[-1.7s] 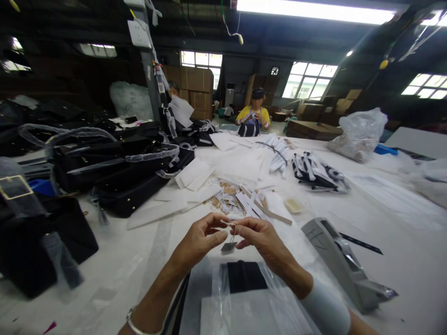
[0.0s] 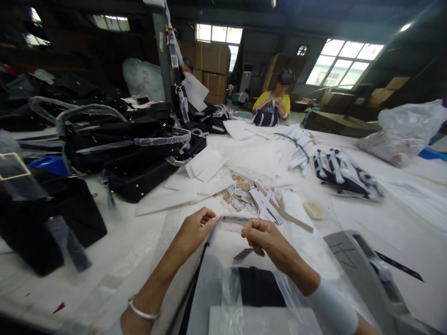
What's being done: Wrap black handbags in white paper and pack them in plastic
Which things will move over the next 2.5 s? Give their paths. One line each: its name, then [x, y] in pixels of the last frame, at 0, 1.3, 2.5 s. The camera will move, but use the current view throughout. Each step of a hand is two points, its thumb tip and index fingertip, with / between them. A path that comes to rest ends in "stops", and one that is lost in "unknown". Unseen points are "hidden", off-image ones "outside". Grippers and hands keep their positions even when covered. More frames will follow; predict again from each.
small hang tag with string: [243, 254] [231, 257] [228, 256]
left hand: [216, 223]/[217, 222] [207, 233]/[206, 234] [208, 233]/[212, 235]
right hand: [242, 231]/[249, 239] [224, 241]/[222, 240] [204, 229]/[213, 237]

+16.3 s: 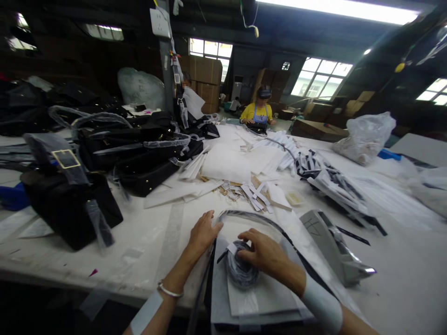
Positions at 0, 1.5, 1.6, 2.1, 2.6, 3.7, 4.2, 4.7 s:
coiled plastic-wrapped strap: [241, 263] [237, 239] [236, 239] [235, 235] [237, 234] hidden hidden [231, 229]
brown cardboard strip: [278, 205] [278, 205] [278, 205] [272, 200] [279, 196] hidden hidden [240, 227]
left hand: [218, 224]/[214, 212] [230, 227]/[230, 223] stops
right hand: [241, 252]/[239, 243] [236, 226]/[235, 222] [236, 227]/[235, 221] [272, 204]/[274, 202] [280, 199]/[278, 200] [234, 225]/[235, 219] [230, 223]/[229, 216] [233, 224]/[229, 208]

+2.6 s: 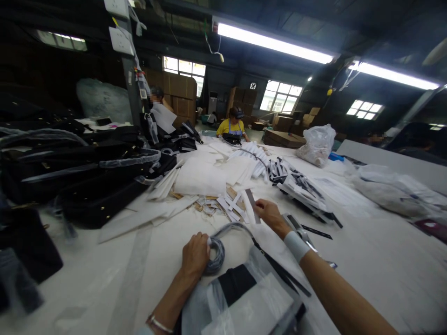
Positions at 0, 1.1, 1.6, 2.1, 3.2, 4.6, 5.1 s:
brown cardboard strip: [253, 206] hidden hidden [216, 247] hidden hidden hidden
right hand: [254, 209]/[252, 211] [209, 246]/[211, 238] [206, 244]/[205, 236] [208, 244]/[204, 227] [205, 241]/[206, 234] unknown

